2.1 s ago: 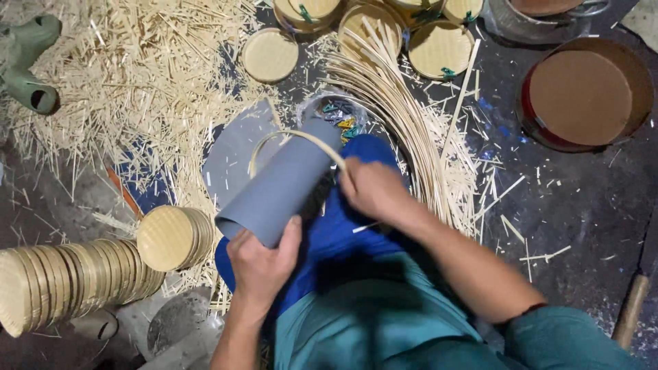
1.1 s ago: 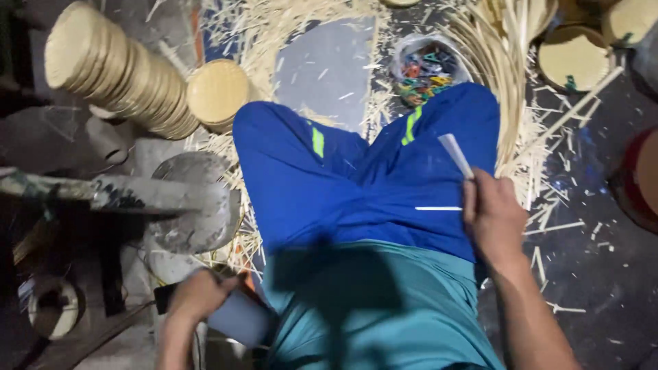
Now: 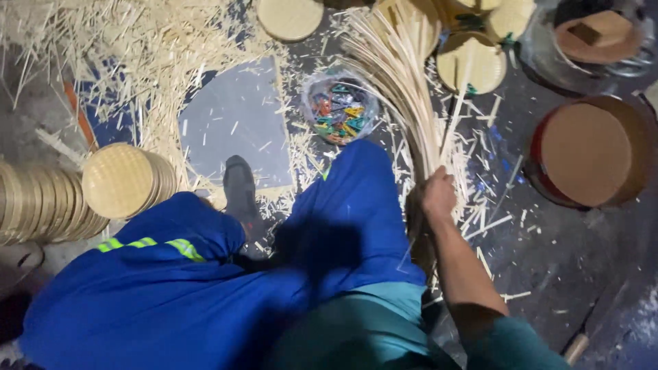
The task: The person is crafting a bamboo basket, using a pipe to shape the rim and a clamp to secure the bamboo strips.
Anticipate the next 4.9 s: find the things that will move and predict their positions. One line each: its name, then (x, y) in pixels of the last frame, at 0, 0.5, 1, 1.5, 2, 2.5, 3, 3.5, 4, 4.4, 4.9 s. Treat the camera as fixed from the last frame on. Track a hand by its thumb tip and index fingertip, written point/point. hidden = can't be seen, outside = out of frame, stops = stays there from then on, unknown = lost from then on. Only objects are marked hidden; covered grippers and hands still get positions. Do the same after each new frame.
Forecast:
thin bamboo strip: (443, 159) (437, 142) hidden hidden hidden (391, 61) (232, 74) (222, 93) (218, 105) (246, 112) (273, 114)
round woven bamboo tray: (117, 181) (117, 181) (112, 182) (144, 182) (120, 178) (197, 127) (202, 123) (205, 132) stops
left hand: (222, 364)/(222, 346) (224, 259)/(218, 248) (131, 186)/(125, 177) (118, 171)/(118, 169) (117, 158)/(121, 154) (177, 122)/(183, 125) (188, 112)/(191, 113) (194, 119)/(196, 116) (191, 119)/(189, 118) stops
right hand: (423, 185)/(440, 172) (424, 161)/(442, 159) (430, 135)/(429, 124) (422, 120)/(427, 114) (393, 101)/(399, 94) (404, 76)/(403, 72) (238, 75)/(236, 74) (226, 90)/(223, 92) (226, 108)/(229, 102) (234, 94)/(237, 90) (310, 100)/(309, 93)

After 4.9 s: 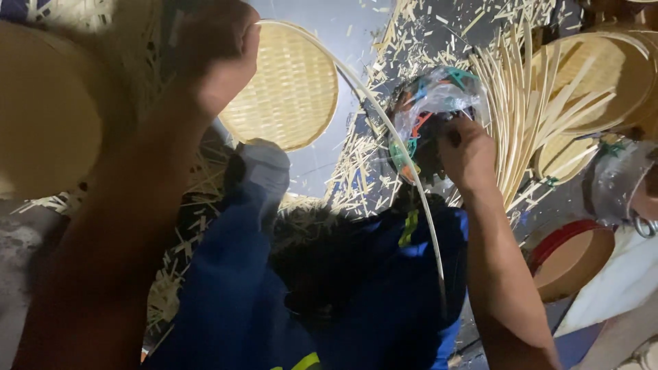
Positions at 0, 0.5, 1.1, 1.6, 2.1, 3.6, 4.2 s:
thin bamboo strip: (396, 134) (392, 122) (370, 106) (369, 111) (377, 118) (367, 97) (354, 76)
round woven bamboo tray: (278, 86) (285, 86) (281, 93) (280, 93) (282, 93) (294, 82) (298, 83)
purple plastic clip: hidden hidden (317, 16) (287, 18) hidden hidden (245, 115)
left hand: (253, 29)/(250, 29) (257, 24)/(254, 25) (267, 32)/(263, 32) (264, 31)/(260, 33) (265, 28)/(263, 31) (256, 40)/(251, 36) (264, 32)/(254, 23)
right hand: (442, 137)/(446, 124) (453, 107)/(457, 99) (338, 18)/(339, 16) (299, 33)/(312, 15) (307, 37)/(311, 29) (321, 25)/(327, 23) (288, 29)/(306, 24)

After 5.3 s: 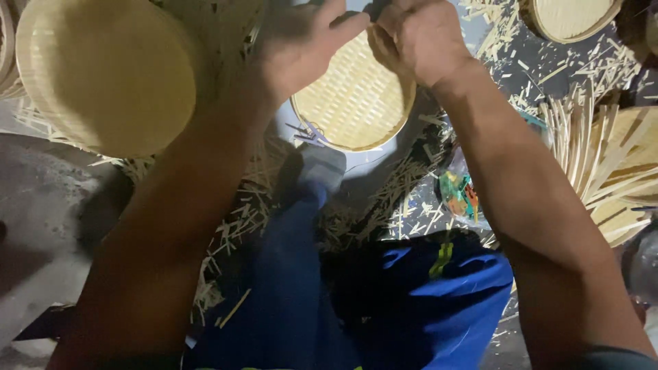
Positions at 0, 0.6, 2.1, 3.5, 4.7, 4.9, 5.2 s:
thin bamboo strip: (413, 90) (411, 114) (415, 109) (421, 122) (394, 140) (396, 140) (407, 122)
round woven bamboo tray: (353, 90) (351, 81) (362, 99) (367, 102) (350, 100) stops
purple plastic clip: (311, 135) (317, 135) hidden hidden hidden hidden (395, 50)
left hand: (344, 28)/(348, 11) (324, 41)/(347, 18) (327, 67)/(313, 53) (335, 59)/(355, 38) (328, 58)/(346, 26) (327, 63)/(346, 30) (323, 62)/(347, 30)
right hand: (380, 31)/(392, 32) (410, 56)/(414, 68) (379, 43)/(393, 44) (385, 64)/(394, 50) (396, 76)/(395, 47) (399, 73)/(403, 43) (401, 67)/(414, 44)

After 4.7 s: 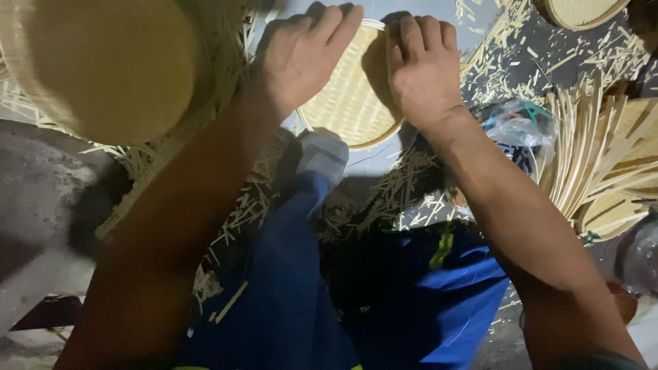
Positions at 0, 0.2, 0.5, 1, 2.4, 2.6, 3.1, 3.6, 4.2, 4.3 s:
thin bamboo strip: (397, 125) (399, 125) (411, 106) (409, 106) hidden hidden hidden hidden hidden hidden
round woven bamboo tray: (352, 84) (353, 85) (357, 84) (353, 90) (363, 106) (359, 107) (363, 112) (371, 99) (366, 97) (368, 85)
purple plastic clip: hidden hidden (398, 31) (384, 29) hidden hidden (419, 110) hidden hidden hidden
left hand: (328, 40)/(347, 5) (327, 45)/(347, 8) (323, 44)/(348, 9) (322, 46)/(344, 15) (322, 72)/(326, 57) (319, 71)/(328, 63) (322, 74)/(331, 69) (321, 65)/(322, 49) (324, 58)/(323, 39) (314, 59)/(321, 40)
right hand: (399, 58)/(399, 27) (402, 55)/(407, 22) (404, 49)/(418, 24) (403, 65)/(413, 30) (381, 62)/(376, 57) (377, 66)/(371, 58) (367, 78)/(362, 59) (404, 50)/(400, 72) (419, 46)/(411, 72) (426, 42)/(414, 64)

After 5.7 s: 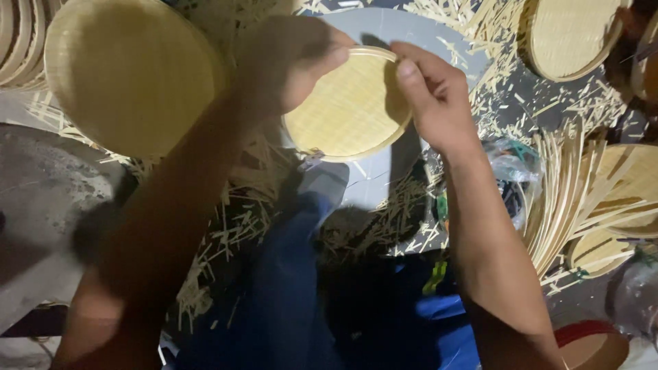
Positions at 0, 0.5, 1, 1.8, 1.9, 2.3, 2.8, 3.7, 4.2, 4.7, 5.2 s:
round woven bamboo tray: (347, 103) (353, 107) (366, 109) (393, 103) (383, 118) (386, 146) (386, 164) (604, 42) stops
purple plastic clip: (309, 156) (305, 148) (332, 122) (379, 76) (385, 104) (393, 147) (388, 160) (599, 88) stops
round woven bamboo tray: (129, 75) (129, 75) (129, 75) (129, 75) (129, 75) (129, 75) (129, 75) (129, 75) (258, 55) (223, 72) (335, 121)
left hand: (344, 46)/(351, 43) (354, 60)/(356, 58) (364, 78)/(377, 70) (343, 87)/(351, 78) (356, 95)/(362, 73) (375, 137)/(388, 114) (374, 150)/(383, 138) (344, 159)/(345, 132) outside (297, 21)/(275, 6) (456, 54)/(445, 44)
right hand: (405, 63)/(396, 67) (398, 71)/(388, 67) (399, 69)/(392, 51) (466, 107)/(455, 87) (448, 119)/(449, 94) (409, 142)/(402, 119) (413, 146)/(405, 132) (578, 128)/(563, 122) (570, 233)/(571, 237) (570, 239)/(574, 249) (604, 229)/(596, 224)

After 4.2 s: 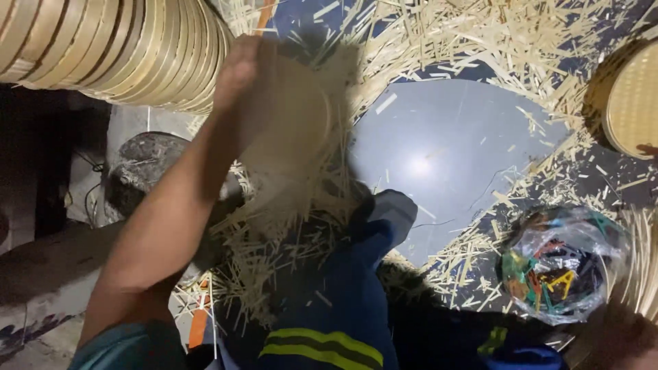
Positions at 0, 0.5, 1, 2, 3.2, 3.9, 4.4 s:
round woven bamboo tray: (283, 115) (247, 130) (318, 167) (391, 149) (380, 151) (356, 170) (345, 170)
thin bamboo strip: hidden hidden (639, 266) (470, 117) (485, 176) (478, 174) (437, 175)
left hand: (258, 59)/(259, 39) (320, 84)/(302, 73) (456, 107)/(446, 100) (373, 103)/(372, 106) (326, 89)/(325, 87) (362, 111)/(366, 103) (359, 110)/(365, 103)
right hand: (611, 284)/(613, 289) (605, 289)/(612, 301) (635, 278)/(626, 272) (485, 128)/(479, 123) (514, 221)/(522, 216) (506, 168)/(519, 159) (393, 114)/(387, 92)

